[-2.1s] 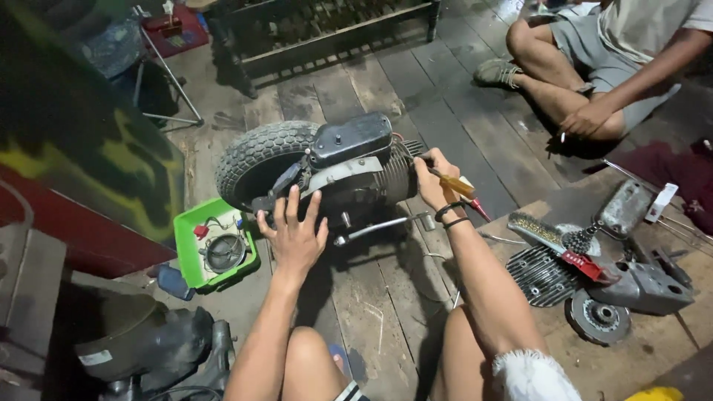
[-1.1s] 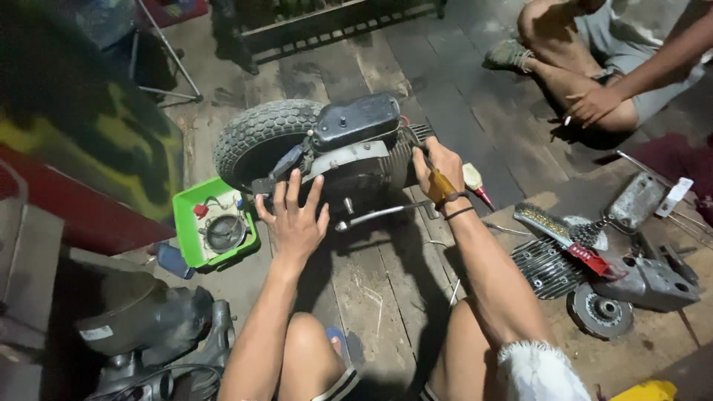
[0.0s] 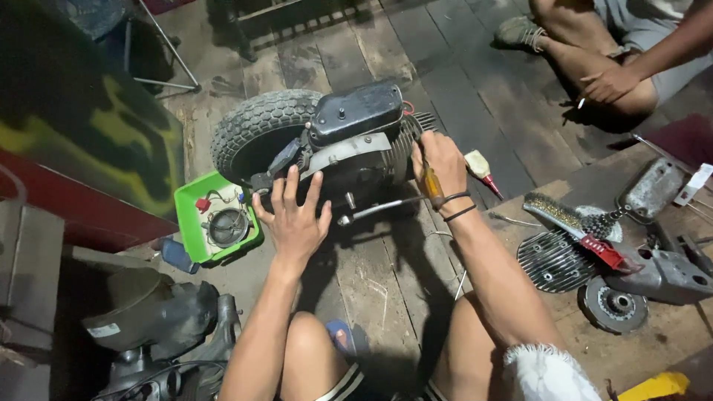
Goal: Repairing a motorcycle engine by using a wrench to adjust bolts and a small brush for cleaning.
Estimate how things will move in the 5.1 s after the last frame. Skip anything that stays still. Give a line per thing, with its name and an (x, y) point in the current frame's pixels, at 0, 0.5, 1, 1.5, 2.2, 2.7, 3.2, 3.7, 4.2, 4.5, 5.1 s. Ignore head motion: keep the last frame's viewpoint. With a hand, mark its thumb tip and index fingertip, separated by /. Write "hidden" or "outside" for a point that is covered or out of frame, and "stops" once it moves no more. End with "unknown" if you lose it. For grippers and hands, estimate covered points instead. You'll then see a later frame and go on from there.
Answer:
amber-handled screwdriver: (426, 165) (433, 161) (436, 156) (451, 148) (467, 165) (445, 177) (446, 175) (445, 173) (446, 158) (449, 186) (449, 197)
right hand: (416, 143)/(425, 151) (418, 142)/(427, 147) (417, 138)/(426, 143) (427, 131)/(433, 133) (445, 144)/(450, 144) (428, 158)/(434, 161) (422, 155)/(432, 159) (418, 151)/(425, 146) (420, 143)/(427, 143) (424, 157)/(427, 153) (426, 166)/(428, 166)

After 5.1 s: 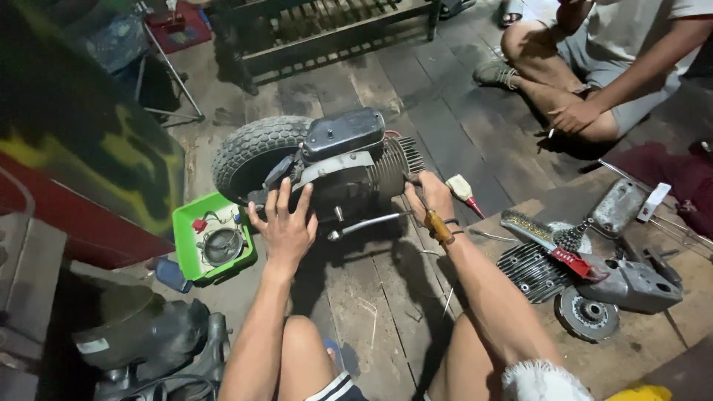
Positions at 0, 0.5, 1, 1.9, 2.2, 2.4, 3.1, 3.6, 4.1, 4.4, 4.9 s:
amber-handled screwdriver: (429, 212) (435, 223) (461, 190) (434, 201) (437, 204) (450, 197) (440, 202) (445, 192) (430, 210) (433, 196) (438, 181)
right hand: (408, 184)/(410, 183) (414, 206)/(422, 203) (438, 172)/(440, 189) (411, 180)/(419, 186) (416, 198)/(424, 201) (423, 180)/(428, 184) (415, 179)/(419, 184) (417, 166)/(421, 172) (410, 191)/(421, 199) (412, 183)/(421, 191) (416, 157)/(421, 166)

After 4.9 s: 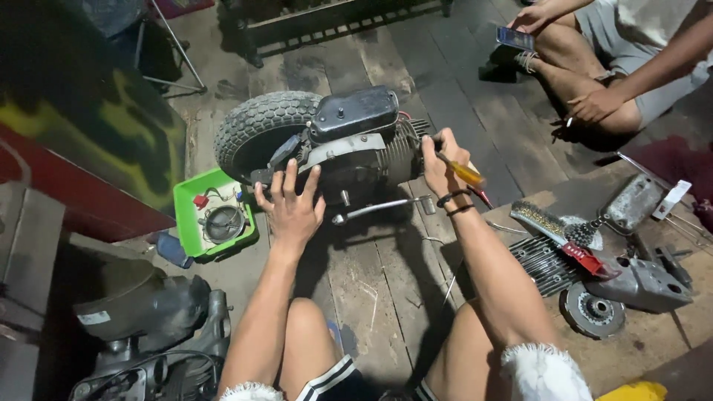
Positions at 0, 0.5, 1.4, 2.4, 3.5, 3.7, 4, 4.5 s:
amber-handled screwdriver: (450, 164) (440, 184) (460, 222) (430, 197) (429, 202) (438, 216) (442, 216) (430, 213)
right hand: (428, 137)/(433, 147) (422, 158)/(427, 164) (439, 198)/(451, 203) (417, 174)/(416, 168) (422, 182)/(418, 172) (424, 201)/(421, 193) (428, 194)/(426, 188) (421, 191)/(419, 184)

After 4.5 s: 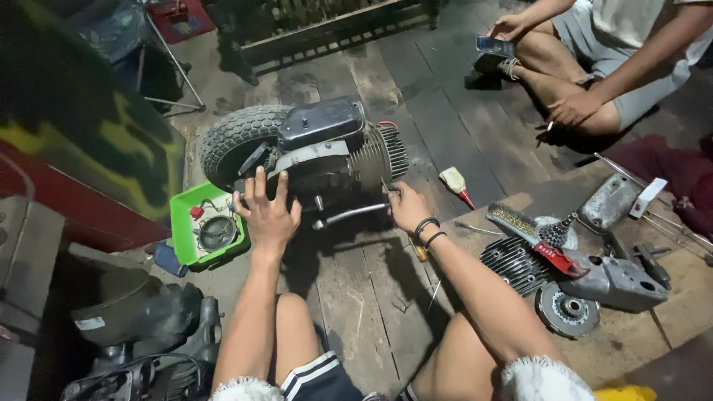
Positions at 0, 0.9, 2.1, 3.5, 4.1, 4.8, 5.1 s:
amber-handled screwdriver: (402, 217) (402, 217) (378, 213) (380, 204) (386, 213) (386, 213) (384, 208)
right hand: (391, 195)/(391, 189) (390, 198)/(389, 195) (368, 194)/(369, 185) (368, 185)/(371, 177) (373, 192)/(374, 185) (374, 197)/(372, 193) (372, 190)/(371, 183)

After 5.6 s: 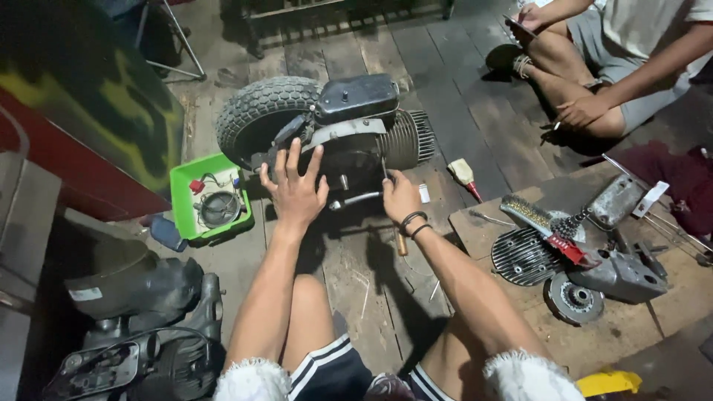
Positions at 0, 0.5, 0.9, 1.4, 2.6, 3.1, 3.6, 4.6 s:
amber-handled screwdriver: (393, 205) (395, 201) (396, 204) (396, 203) (408, 196) (411, 196) (405, 195) (416, 194)
right hand: (387, 181)/(387, 174) (389, 178)/(390, 172) (389, 181)/(391, 174) (390, 180)/(391, 174) (395, 176)/(394, 171) (396, 177)/(392, 172) (392, 177)/(390, 170) (407, 178)/(408, 168)

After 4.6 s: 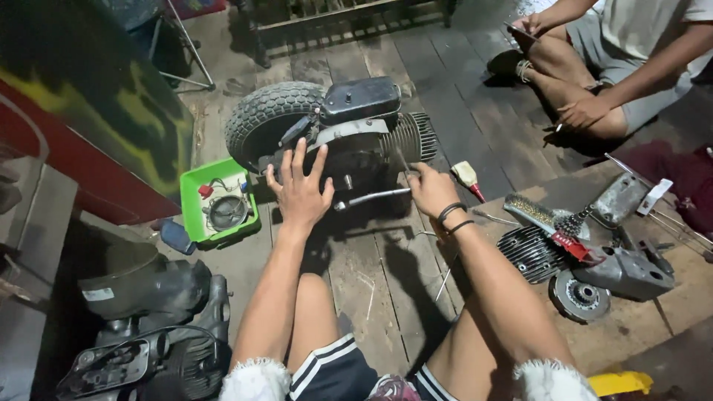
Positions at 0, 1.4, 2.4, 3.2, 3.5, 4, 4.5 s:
right hand: (412, 178)/(413, 168) (418, 172)/(420, 168) (419, 189)/(421, 188) (405, 183)/(408, 181) stops

